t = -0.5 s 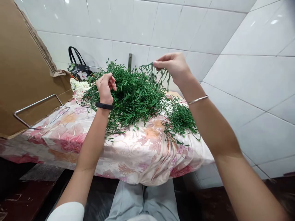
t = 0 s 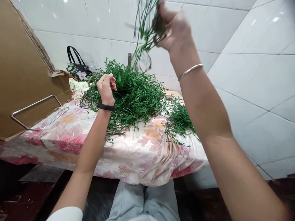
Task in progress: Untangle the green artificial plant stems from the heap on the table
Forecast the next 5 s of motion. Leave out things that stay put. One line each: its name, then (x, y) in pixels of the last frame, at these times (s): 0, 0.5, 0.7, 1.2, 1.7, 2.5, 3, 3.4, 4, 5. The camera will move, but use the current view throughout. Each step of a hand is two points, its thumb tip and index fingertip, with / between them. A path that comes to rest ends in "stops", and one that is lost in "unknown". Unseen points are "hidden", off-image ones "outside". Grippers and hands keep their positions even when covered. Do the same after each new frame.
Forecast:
bunch of green artificial stems: (148, 29) (195, 30) (223, 38) (213, 76) (194, 87) (180, 99) (157, 108) (148, 117) (136, 124) (136, 124)
green artificial sprig: hidden hidden hidden hidden hidden hidden hidden (183, 104) (166, 101) (160, 112)
left hand: (110, 72)/(114, 80) (132, 81)/(131, 85) (163, 115)/(165, 108) (142, 115)/(146, 111) (144, 113)/(149, 109) (170, 82)/(163, 88) (162, 104)/(157, 101) (155, 96)/(159, 109) (150, 109)/(155, 84) (157, 105)/(159, 104)
right hand: (159, 4)/(157, 15) outside outside/(250, 0) (233, 52)/(221, 62) (207, 67)/(194, 75) (183, 84)/(175, 88) (178, 101)/(179, 95) (186, 96)/(186, 92) (185, 97)/(181, 90) (173, 109)/(172, 107)

